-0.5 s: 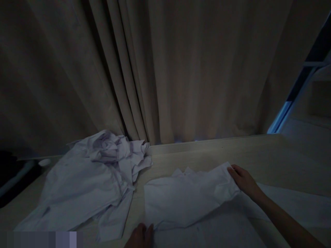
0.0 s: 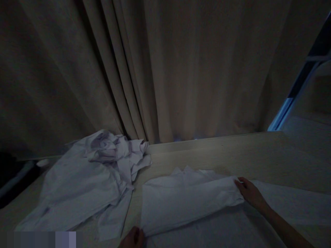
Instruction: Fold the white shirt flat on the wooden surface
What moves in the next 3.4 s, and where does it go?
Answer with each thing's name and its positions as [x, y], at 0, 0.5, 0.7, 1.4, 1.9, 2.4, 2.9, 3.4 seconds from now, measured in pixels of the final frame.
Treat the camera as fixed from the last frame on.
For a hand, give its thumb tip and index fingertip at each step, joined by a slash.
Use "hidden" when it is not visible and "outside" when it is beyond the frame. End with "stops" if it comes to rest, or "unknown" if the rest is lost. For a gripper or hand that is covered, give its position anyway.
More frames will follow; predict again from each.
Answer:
white long-sleeved shirt: [189, 212] [190, 213] [190, 211] [189, 214] [187, 208] [184, 207] [186, 207] [187, 208]
right hand: [234, 180]/[234, 182] [233, 193]/[233, 187] [221, 199]/[221, 190] [217, 208]/[218, 194] [205, 191]/[208, 179] [197, 182]/[200, 172] [199, 195]/[201, 182] [205, 195]/[206, 182]

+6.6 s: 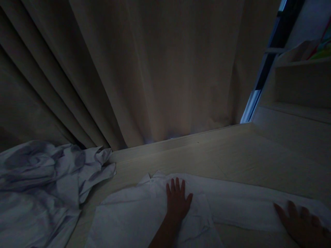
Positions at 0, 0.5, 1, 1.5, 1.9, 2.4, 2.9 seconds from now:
white long-sleeved shirt: [154, 220] [161, 228] [156, 229] [149, 239] [148, 240] [148, 240] [151, 238]
left hand: [191, 194]/[184, 181] [108, 229]/[104, 219] unknown

